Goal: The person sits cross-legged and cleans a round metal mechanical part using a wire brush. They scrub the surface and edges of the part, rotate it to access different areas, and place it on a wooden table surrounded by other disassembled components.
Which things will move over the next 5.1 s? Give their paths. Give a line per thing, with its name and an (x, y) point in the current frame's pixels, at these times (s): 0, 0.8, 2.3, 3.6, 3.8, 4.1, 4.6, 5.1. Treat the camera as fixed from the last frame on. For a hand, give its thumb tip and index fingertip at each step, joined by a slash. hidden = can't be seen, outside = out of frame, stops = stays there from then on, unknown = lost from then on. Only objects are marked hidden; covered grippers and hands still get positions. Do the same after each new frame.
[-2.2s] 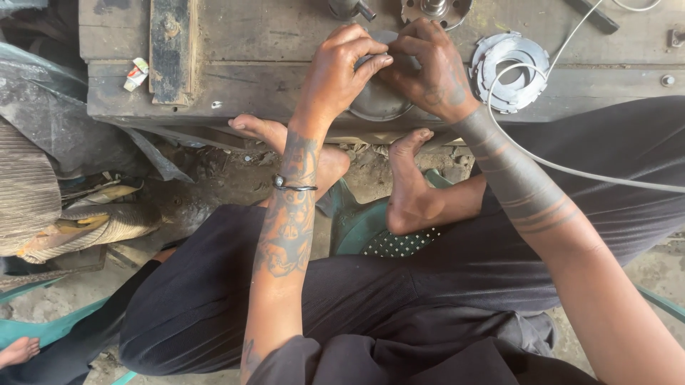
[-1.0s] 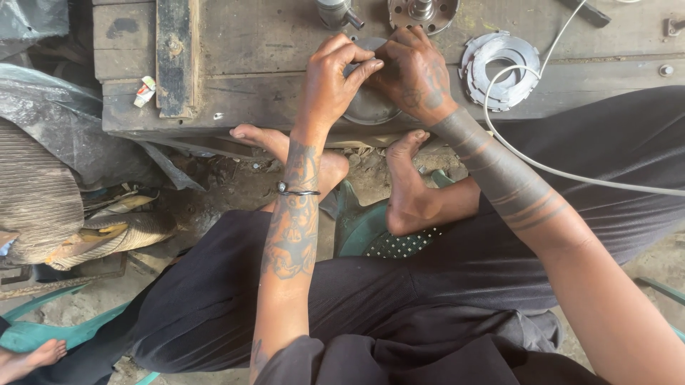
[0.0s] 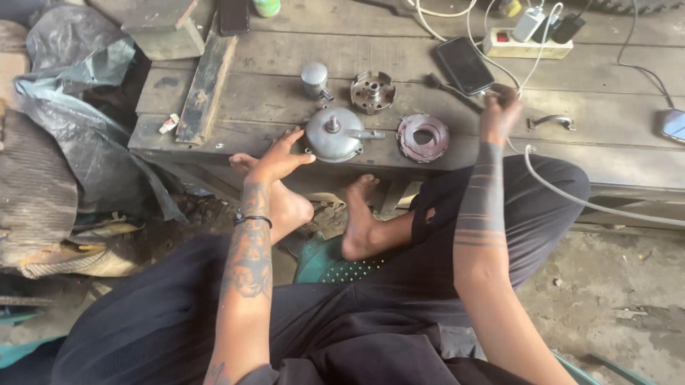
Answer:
round grey metal cover with shaft and spout: (335, 134) (335, 134) (335, 145) (330, 152) (327, 156) (323, 157) (335, 158) (339, 154)
dark-handled wire brush: (454, 93) (451, 109) (352, 123) (353, 151) (352, 158) (354, 143) (350, 120) (347, 109)
left hand: (313, 159)/(302, 132) (312, 159)/(304, 141) (326, 156)/(295, 125) (338, 181)/(306, 136) (336, 185)/(305, 140) (327, 182)/(300, 139) (325, 172)/(307, 126) (332, 163)/(307, 117)
right hand: (489, 95)/(492, 84) (462, 121)/(464, 113) (357, 129)/(363, 122) (357, 150)/(363, 145) (351, 156)/(359, 151) (357, 143)/(362, 136) (349, 132)/(357, 127) (350, 122)/(356, 113)

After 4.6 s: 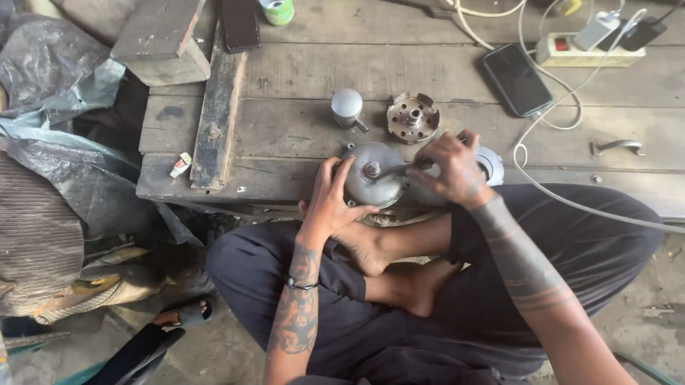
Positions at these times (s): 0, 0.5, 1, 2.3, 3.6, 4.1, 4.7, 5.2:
dark-handled wire brush: (417, 166) (417, 155) (436, 143) (418, 153) (421, 151) (421, 149) (415, 157) (417, 152)
left hand: (376, 215)/(355, 160) (387, 211)/(356, 152) (396, 200)/(363, 153) (389, 191)/(364, 148) stops
right hand: (409, 173)/(419, 164) (412, 160)/(421, 150) (431, 140)/(440, 140) (414, 155)/(424, 148) (418, 153)/(427, 146) (416, 151)/(428, 145) (411, 160)/(421, 150) (407, 158)/(417, 148)

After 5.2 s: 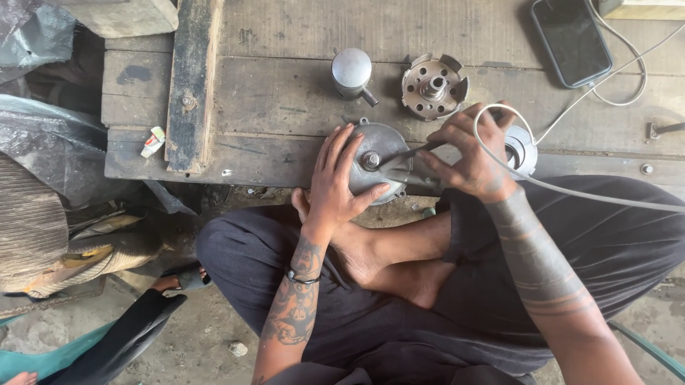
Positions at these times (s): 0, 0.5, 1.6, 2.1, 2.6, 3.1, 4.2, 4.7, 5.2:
left hand: (392, 188)/(363, 135) (391, 187)/(363, 135) (393, 186)/(373, 148) stops
right hand: (414, 156)/(428, 142) (416, 154)/(430, 137) (423, 147)/(436, 133) (409, 150)/(421, 138) (406, 155)/(419, 141) (413, 154)/(432, 137) (405, 166)/(420, 149) (417, 158)/(428, 144) (432, 146)/(445, 134)

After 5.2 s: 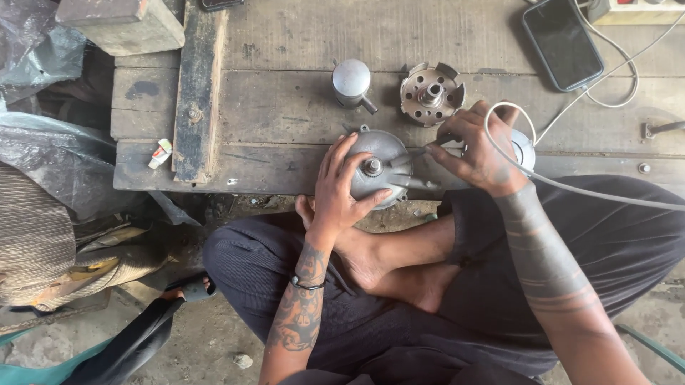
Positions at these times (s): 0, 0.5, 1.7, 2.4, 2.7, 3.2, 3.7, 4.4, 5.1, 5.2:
dark-handled wire brush: (436, 147) (436, 151) (438, 149) (437, 158) (435, 161) (436, 158) (436, 159) (440, 160) (435, 164) (447, 168)
left hand: (393, 192)/(372, 155) (393, 191)/(371, 154) (393, 192)/(372, 155) (394, 193)/(374, 154) (393, 193)/(373, 155) (368, 175)/(374, 154) stops
right hand: (429, 152)/(442, 140) (428, 155)/(440, 146) (433, 154)/(448, 143) (428, 156)/(439, 147) (428, 160)/(438, 150) (437, 159)/(446, 147) (434, 163)/(446, 152) (432, 164)/(447, 151) (429, 172)/(441, 159) (444, 171)/(453, 160)

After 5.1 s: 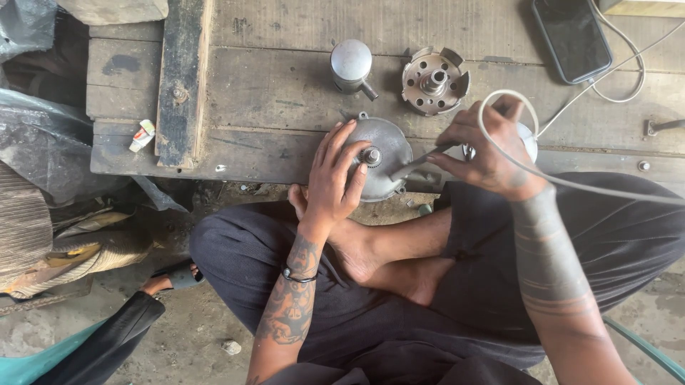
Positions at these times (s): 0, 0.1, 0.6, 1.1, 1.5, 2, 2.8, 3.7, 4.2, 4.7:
dark-handled wire brush: (436, 153) (447, 157) (429, 158) (425, 159) (425, 163) (445, 155) (424, 146) (427, 136) (431, 123) (435, 122)
left hand: (364, 165)/(371, 144) (364, 166)/(370, 143) (365, 168)/(368, 143) (365, 168)/(367, 142) (364, 165)/(370, 143) (364, 164)/(370, 143) (364, 165)/(370, 143) (365, 165)/(360, 147) (380, 166)/(368, 148) (382, 168)/(379, 158)
right hand: (429, 161)/(441, 147) (444, 160)/(454, 149) (427, 160)/(435, 152) (422, 165)/(431, 155) (419, 170)/(431, 156) (442, 162)/(453, 146) (426, 152)/(436, 138) (421, 131)/(437, 128) (428, 121)/(441, 116) (431, 119)/(443, 116)

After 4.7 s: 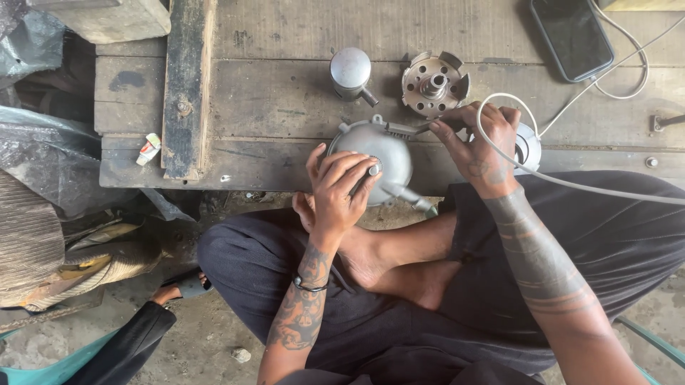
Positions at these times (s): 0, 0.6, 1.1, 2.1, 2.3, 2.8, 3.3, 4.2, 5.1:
dark-handled wire brush: (433, 125) (432, 129) (436, 134) (430, 130) (439, 120) (438, 129) (426, 149) (416, 143) (429, 136)
left hand: (382, 172)/(378, 162) (374, 172)/(371, 154) (399, 212)/(361, 158) (344, 214)/(363, 165) (344, 212)/(362, 164) (334, 190)/(339, 157) (334, 179)/(328, 154) (333, 174)/(335, 158) (329, 175)/(321, 164)
right hand: (429, 122)/(442, 119) (426, 127)/(439, 120) (427, 136)/(437, 131) (425, 133)/(431, 121) (435, 123)/(442, 114) (435, 135)/(442, 123) (419, 153)/(427, 142) (407, 153)/(418, 144) (427, 142)/(436, 134)

